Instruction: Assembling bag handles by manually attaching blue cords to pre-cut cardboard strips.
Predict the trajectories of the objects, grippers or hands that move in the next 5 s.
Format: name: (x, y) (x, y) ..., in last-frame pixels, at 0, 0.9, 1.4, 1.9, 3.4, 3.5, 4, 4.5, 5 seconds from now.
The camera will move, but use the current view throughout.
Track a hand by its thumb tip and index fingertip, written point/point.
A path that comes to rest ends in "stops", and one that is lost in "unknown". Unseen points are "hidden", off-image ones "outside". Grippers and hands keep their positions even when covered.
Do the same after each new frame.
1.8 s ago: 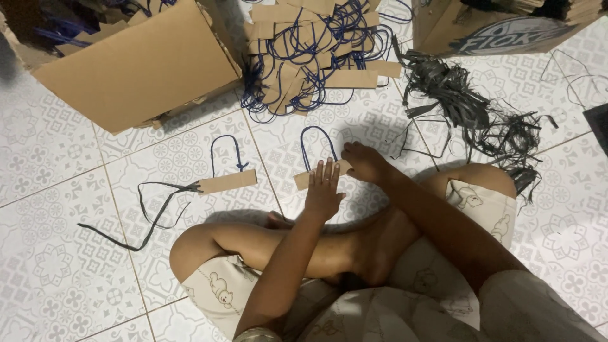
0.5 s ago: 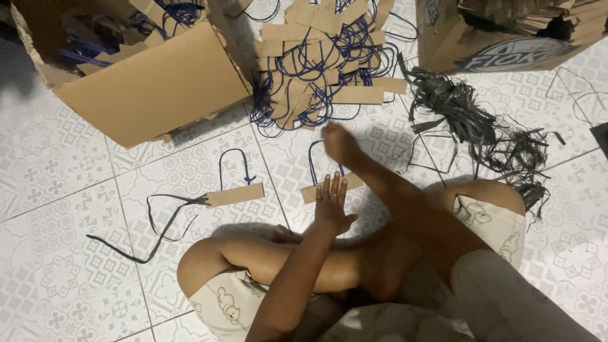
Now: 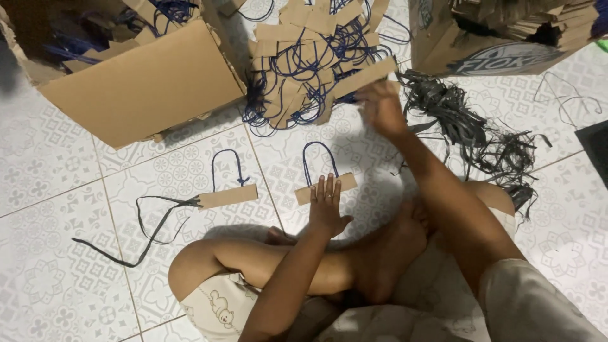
cardboard strip with blue cord loop: (366, 77) (319, 191) (324, 194) (329, 190) (317, 196) (316, 195) (326, 190) (324, 190) (321, 195)
left hand: (352, 217)/(337, 182) (301, 187)/(288, 182) (313, 200)/(301, 194) (323, 203)/(320, 186) (346, 214)/(340, 188) (346, 213)/(340, 187) (315, 197)/(313, 174) (303, 204)/(300, 186) (340, 216)/(334, 191)
right hand: (364, 106)/(358, 100) (349, 158)/(354, 129) (339, 189)/(336, 178) (341, 198)/(338, 180) (317, 161)/(302, 155) (321, 157)/(304, 151) (347, 197)/(340, 168) (347, 197)/(339, 177) (343, 186)/(341, 180)

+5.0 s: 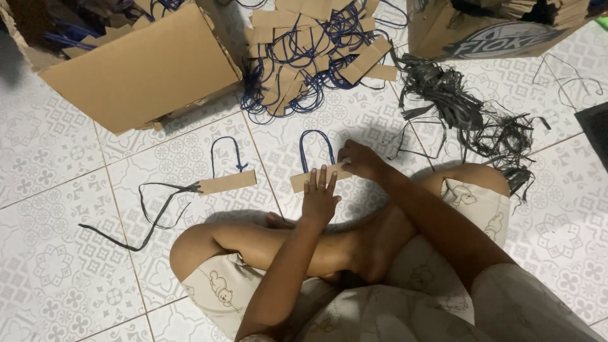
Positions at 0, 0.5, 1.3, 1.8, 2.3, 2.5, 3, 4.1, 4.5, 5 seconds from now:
cardboard strip with blue cord loop: (366, 60) (366, 60) (366, 60) (366, 60) (366, 60) (366, 60) (366, 60) (369, 61) (357, 97) (318, 162)
left hand: (340, 197)/(334, 172) (342, 198)/(335, 173) (315, 189)/(311, 162) (297, 190)/(295, 174) (297, 184)/(298, 175) (310, 184)/(309, 166) (348, 199)/(336, 172) (351, 199)/(338, 171) (333, 166)/(327, 147) (295, 173)/(297, 168)
right hand: (343, 168)/(341, 162) (343, 165)/(342, 160) (350, 179)/(345, 156) (351, 178)/(344, 159) (352, 178)/(342, 162) (351, 178)/(341, 161) (333, 157)/(331, 151) (359, 102)/(354, 84) (348, 147)/(343, 115) (341, 159)/(353, 139)

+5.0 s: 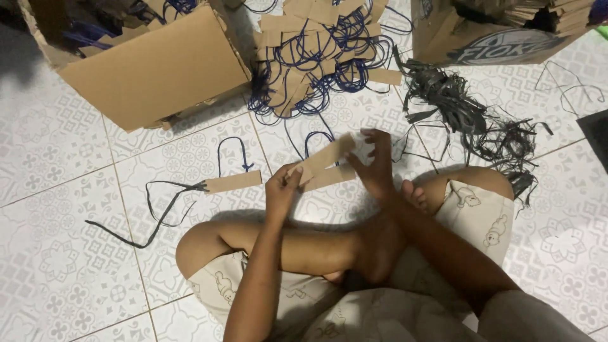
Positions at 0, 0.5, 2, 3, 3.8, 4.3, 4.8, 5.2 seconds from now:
cardboard strip with blue cord loop: (322, 159) (323, 179) (319, 180) (324, 180) (326, 180) (322, 181) (321, 179) (323, 173)
left hand: (300, 169)/(302, 165) (306, 182)/(298, 177) (326, 196)/(328, 173) (300, 193)/(296, 176) (331, 191)/(329, 166) (327, 186)/(333, 170) (325, 187)/(332, 170) (339, 181)/(332, 164)
right hand: (345, 156)/(357, 136) (343, 169)/(341, 163) (343, 182)/(333, 172) (347, 187)/(340, 162) (338, 165)/(344, 155) (327, 154)/(332, 148) (322, 148)/(329, 145) (325, 119)/(319, 102)

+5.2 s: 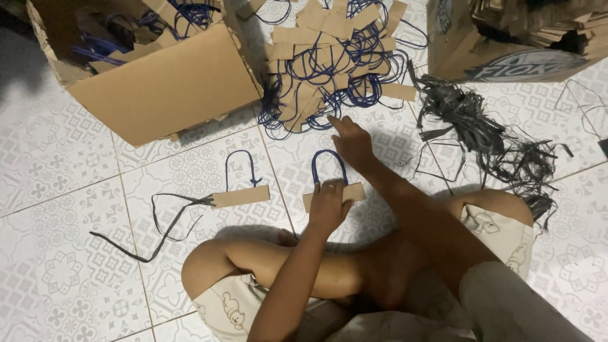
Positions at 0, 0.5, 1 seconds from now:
tangled bunch of cardboard strips and blue cords: (319, 77) (313, 77) (333, 44)
left hand: (351, 201)/(343, 184) (339, 177)/(338, 169) (336, 177)/(335, 169)
right hand: (337, 137)/(332, 120) (351, 90)/(346, 85) outside

